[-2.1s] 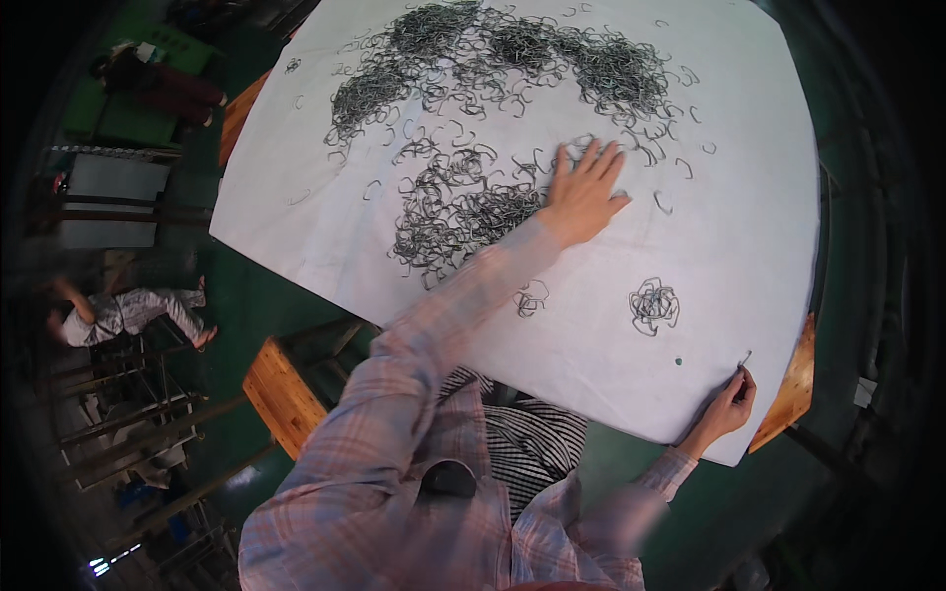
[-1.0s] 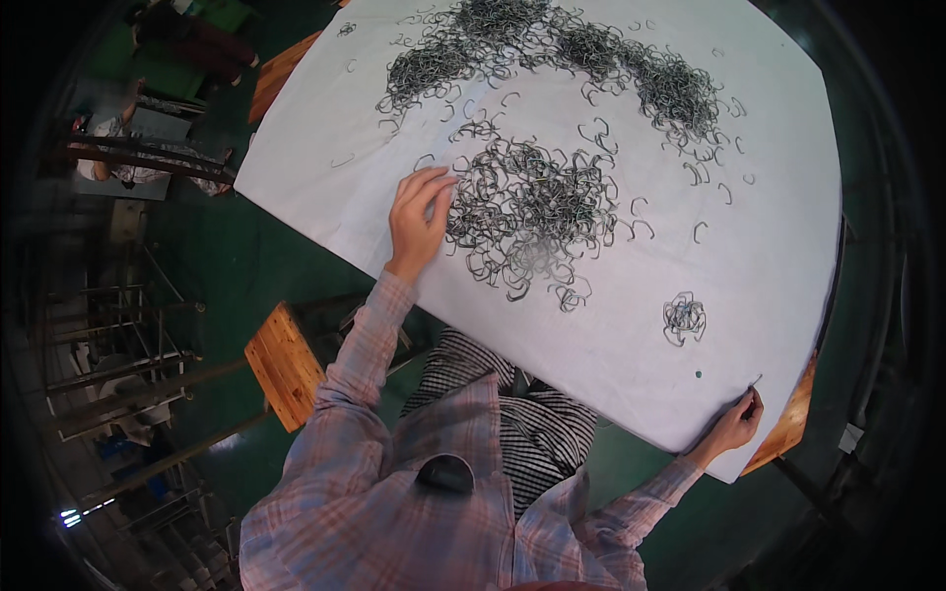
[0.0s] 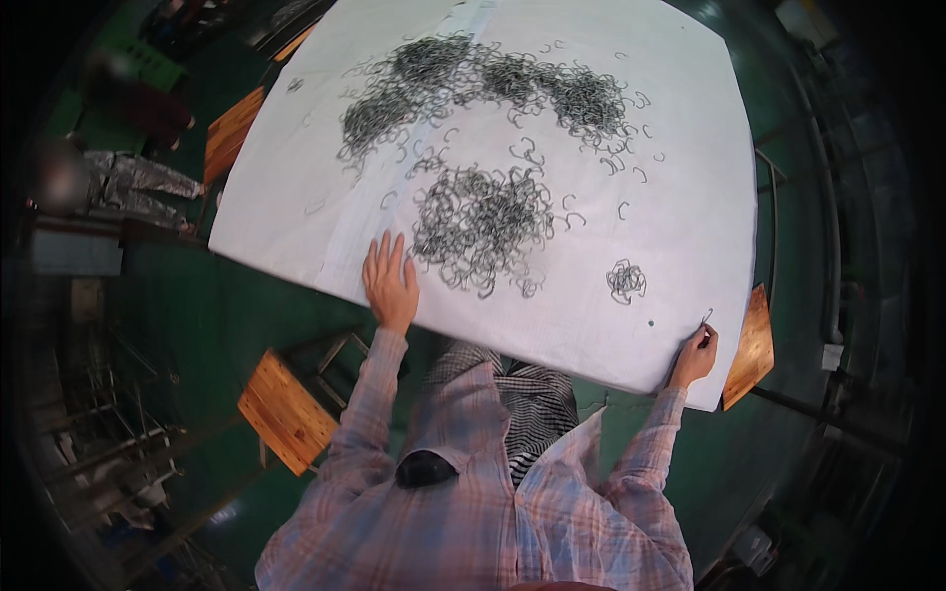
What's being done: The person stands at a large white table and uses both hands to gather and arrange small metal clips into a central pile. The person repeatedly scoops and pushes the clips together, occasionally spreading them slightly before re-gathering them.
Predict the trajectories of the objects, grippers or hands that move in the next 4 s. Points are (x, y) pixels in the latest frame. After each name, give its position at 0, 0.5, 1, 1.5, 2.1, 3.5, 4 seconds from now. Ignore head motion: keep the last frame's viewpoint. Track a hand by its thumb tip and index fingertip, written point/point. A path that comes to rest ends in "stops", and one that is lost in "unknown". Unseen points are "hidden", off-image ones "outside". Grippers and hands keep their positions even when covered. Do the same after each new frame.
pile of curved metal clips: (480, 222) (480, 222) (457, 219) (475, 231) (469, 234) (406, 191) (454, 115)
single curved metal clip: (708, 315) (715, 290) stops
left hand: (408, 261)/(401, 237) (411, 274)/(403, 242) (438, 216)/(411, 182) (492, 220)/(502, 187) (521, 331)/(550, 317) (437, 255)/(468, 242) (489, 84)/(489, 82)
right hand: (704, 328)/(705, 327) (644, 178)/(666, 169) (485, 210)/(497, 185) (519, 211)/(524, 201) (560, 109)/(587, 94) (534, 232)/(553, 207) (535, 243)/(553, 219)

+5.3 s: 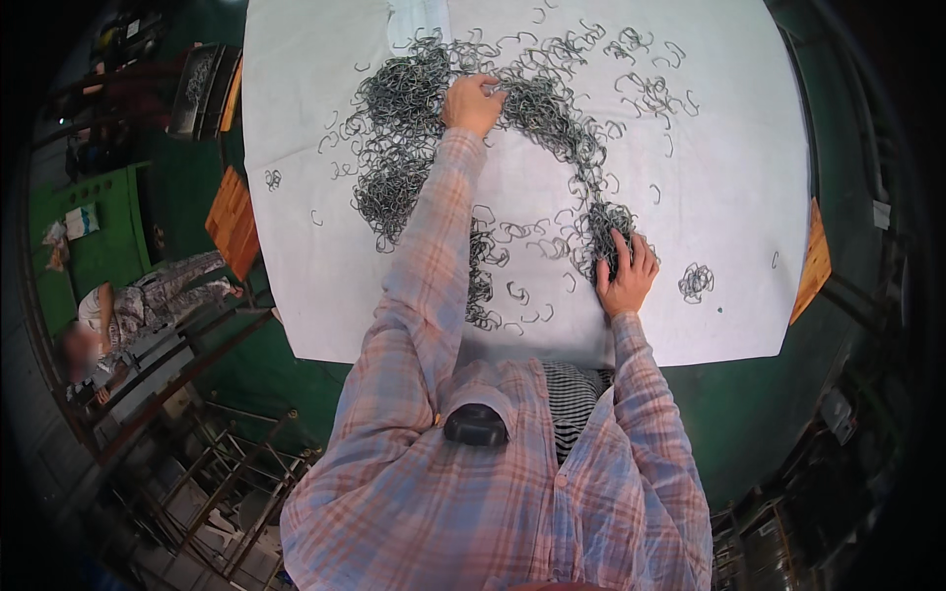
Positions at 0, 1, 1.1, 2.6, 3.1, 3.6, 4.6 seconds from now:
pile of curved metal clips: (495, 155) (511, 165) (514, 160) (534, 187) (540, 192) (524, 182) (500, 199)
left hand: (504, 95)/(494, 84) (537, 139)/(517, 120) (528, 132)/(506, 118) (587, 194)/(591, 167) (562, 89)/(560, 77) (517, 174)/(526, 142) (519, 298)/(507, 260)
right hand: (604, 258)/(617, 231) (605, 250)/(616, 225) (606, 247)/(617, 223) (696, 125)/(672, 95) (669, 122)/(662, 100) (626, 159)/(628, 129) (585, 310)/(595, 280)

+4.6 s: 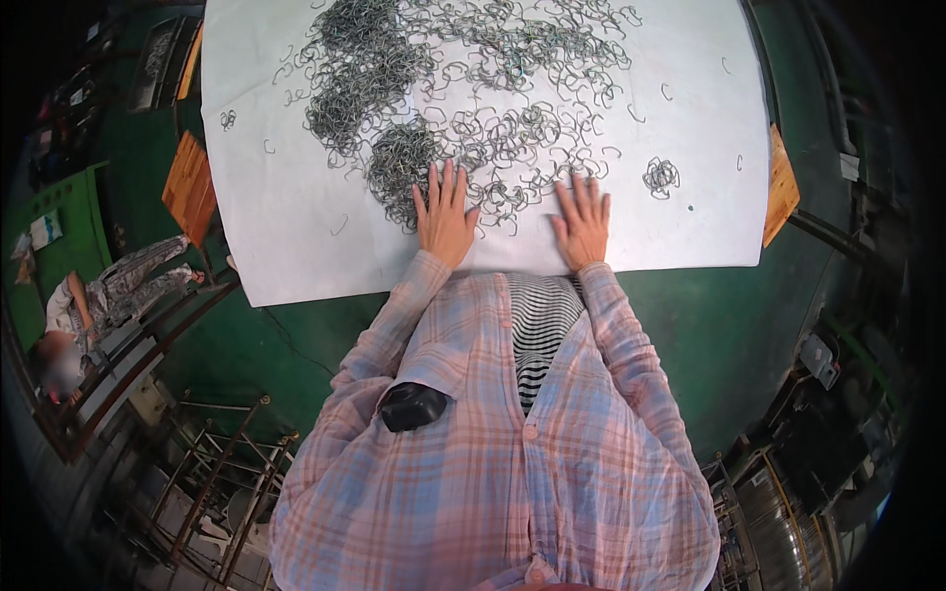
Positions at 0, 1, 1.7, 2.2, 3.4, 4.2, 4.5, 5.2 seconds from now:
pile of curved metal clips: (451, 111) (444, 125) (442, 127) (434, 121) (437, 91) (439, 104) (438, 100) (415, 112)
left hand: (478, 209)/(461, 168) (510, 184)/(506, 143) (498, 178)/(478, 134) (492, 221)/(496, 184) (373, 215)/(342, 207) (374, 226)/(342, 221) (374, 224)/(342, 219) (378, 216)/(345, 208)
right hand: (549, 218)/(555, 185) (562, 209)/(567, 183) (566, 207)/(573, 180) (567, 208)/(572, 181) (608, 77)/(637, 63) (680, 24)/(698, 22) outside (470, 139)/(457, 103)

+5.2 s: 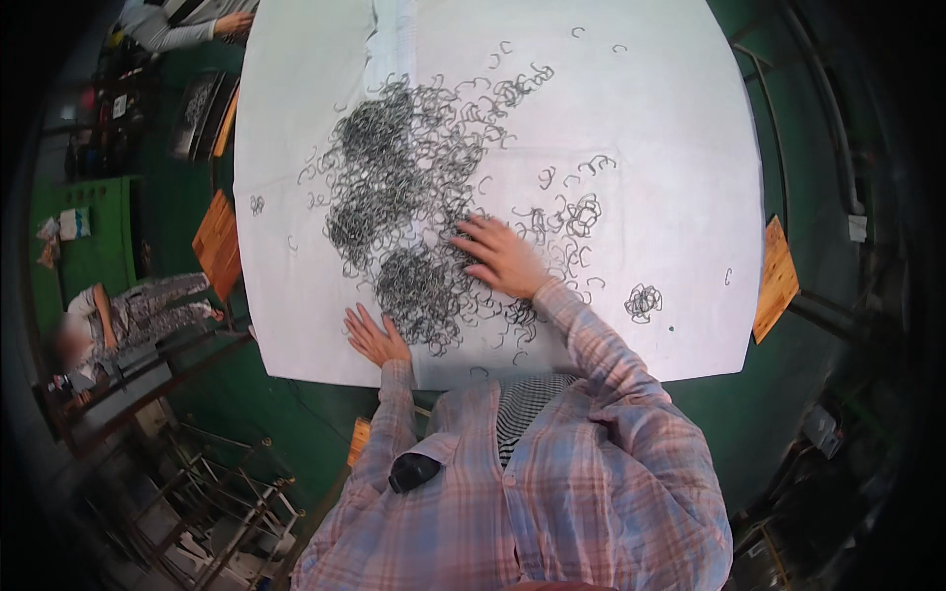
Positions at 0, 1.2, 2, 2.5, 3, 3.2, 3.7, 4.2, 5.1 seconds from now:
pile of curved metal clips: (429, 214) (430, 226) (416, 233) (416, 237) (402, 173) (408, 166) (402, 181) stops
left hand: (386, 316)/(357, 304) (390, 307)/(362, 297) (412, 320)/(369, 304) (477, 345)/(408, 317) (397, 193)/(379, 177) (380, 222)/(372, 201) (495, 357)/(502, 334) (494, 352)/(497, 332) (474, 267)/(470, 268)
right hand: (468, 266)/(460, 229) (574, 265)/(599, 238) (535, 362)/(541, 317) (475, 338)/(482, 274) (438, 175)/(444, 131) (498, 226)/(488, 202) (560, 351)/(544, 330) (560, 347)/(545, 328) (552, 337)/(544, 323)

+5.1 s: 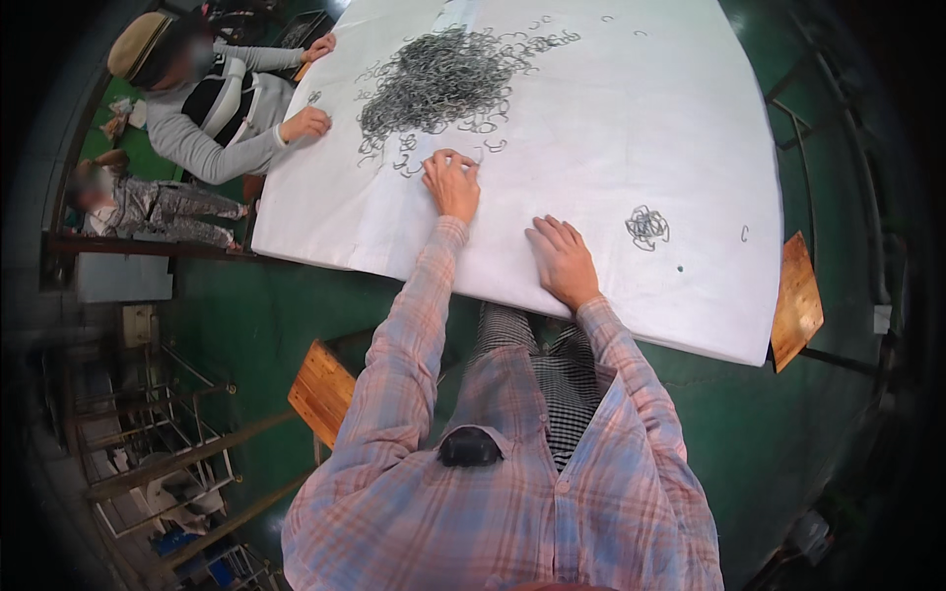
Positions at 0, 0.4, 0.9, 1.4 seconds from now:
left hand: (475, 169)/(471, 168) (619, 234)/(621, 217) (605, 270)/(606, 258) (612, 280)/(611, 271)
right hand: (540, 251)/(534, 230) (535, 253)/(528, 228) (535, 276)/(525, 244) (532, 290)/(518, 261)

